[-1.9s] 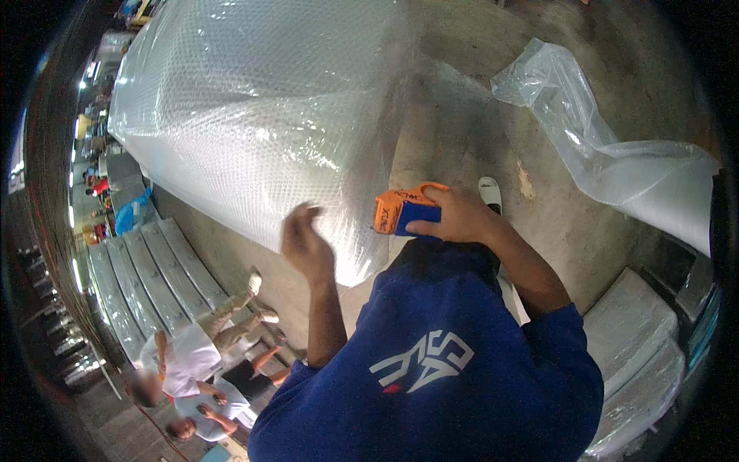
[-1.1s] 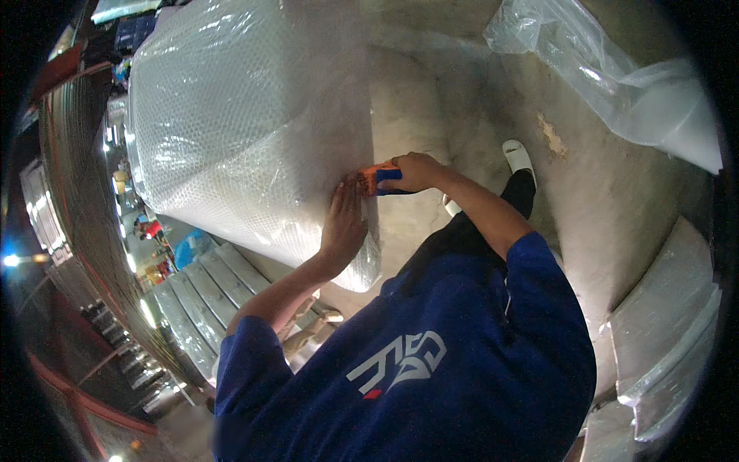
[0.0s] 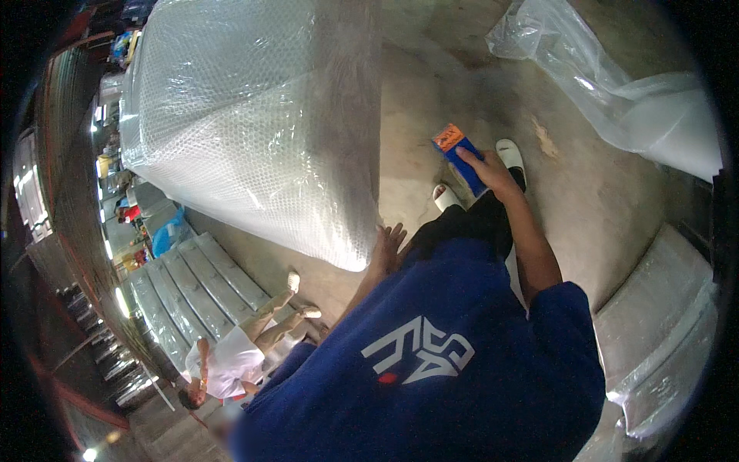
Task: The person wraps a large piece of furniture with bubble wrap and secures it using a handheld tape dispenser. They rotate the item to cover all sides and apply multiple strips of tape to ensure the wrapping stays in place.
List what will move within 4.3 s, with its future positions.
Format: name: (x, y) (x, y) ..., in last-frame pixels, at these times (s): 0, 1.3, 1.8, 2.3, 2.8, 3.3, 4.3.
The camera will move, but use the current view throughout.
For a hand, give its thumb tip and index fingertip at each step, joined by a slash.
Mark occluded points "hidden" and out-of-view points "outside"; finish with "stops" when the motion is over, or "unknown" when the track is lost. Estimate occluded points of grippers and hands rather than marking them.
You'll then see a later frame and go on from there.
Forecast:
blue and orange tape dispenser: (461, 156) (392, 178) (423, 179) (480, 183) (358, 225) (384, 200) (446, 220)
left hand: (376, 228)/(389, 226) (393, 228)/(407, 231) (378, 203)/(375, 172) (381, 246)/(381, 228) (368, 245)/(373, 228) (369, 244)/(369, 223) (411, 197)/(409, 189)
right hand: (459, 152)/(465, 168) (391, 187)/(401, 172) (418, 165)/(431, 182) (475, 180)/(486, 190) (357, 240)/(381, 222) (384, 209)/(399, 197) (446, 226)/(453, 216)

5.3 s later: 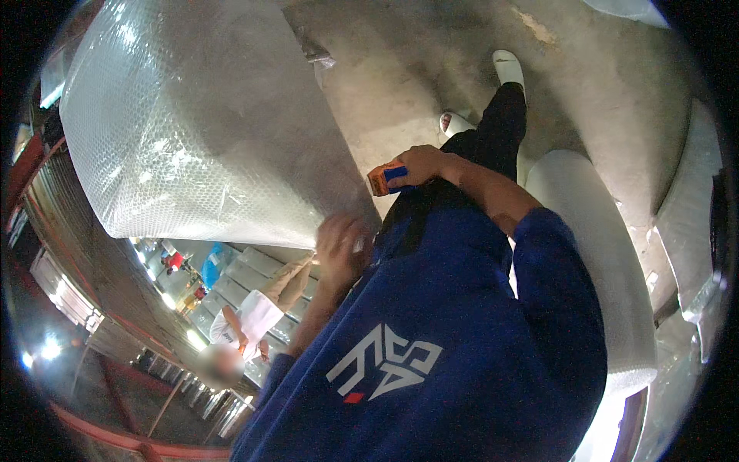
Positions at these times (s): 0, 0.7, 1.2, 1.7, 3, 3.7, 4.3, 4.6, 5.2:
blue and orange tape dispenser: (391, 178) (333, 91) (286, 90) (292, 88) (297, 72) (400, 218) (449, 164) (516, 81) (509, 35)
left hand: (358, 231)/(350, 220) (334, 202)/(322, 175) (226, 142)/(182, 129) (230, 137)/(186, 123) (368, 231)/(365, 209) (361, 226)/(357, 198) (385, 217)/(387, 198) (389, 216)/(383, 200) (249, 130)/(204, 174)
right hand: (391, 189)/(403, 170) (322, 65)/(331, 98) (263, 60)/(284, 94) (264, 59)/(287, 89) (290, 59)/(315, 82) (375, 214)/(395, 224) (434, 175)/(462, 161) (503, 82)/(519, 84) (497, 29)/(511, 41)

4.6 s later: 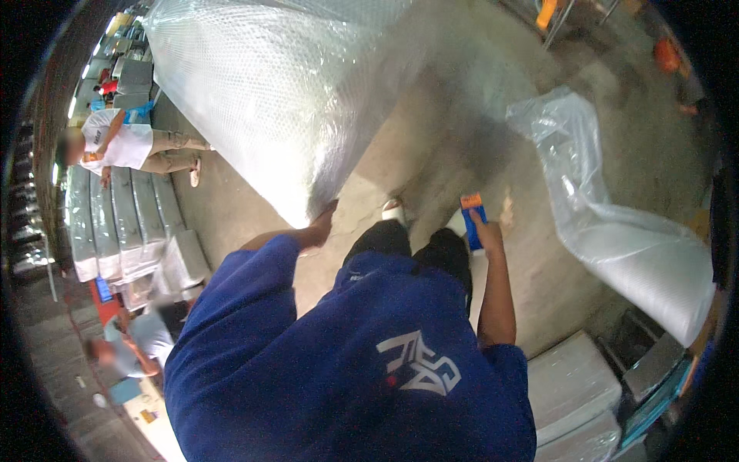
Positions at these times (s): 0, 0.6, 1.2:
blue and orange tape dispenser: (473, 221) (500, 195) (526, 2)
left hand: (309, 221)/(316, 207) (347, 78)/(295, 59) outside
right hand: (467, 214)/(473, 224) (499, 186)/(497, 199) (537, 8)/(523, 2)

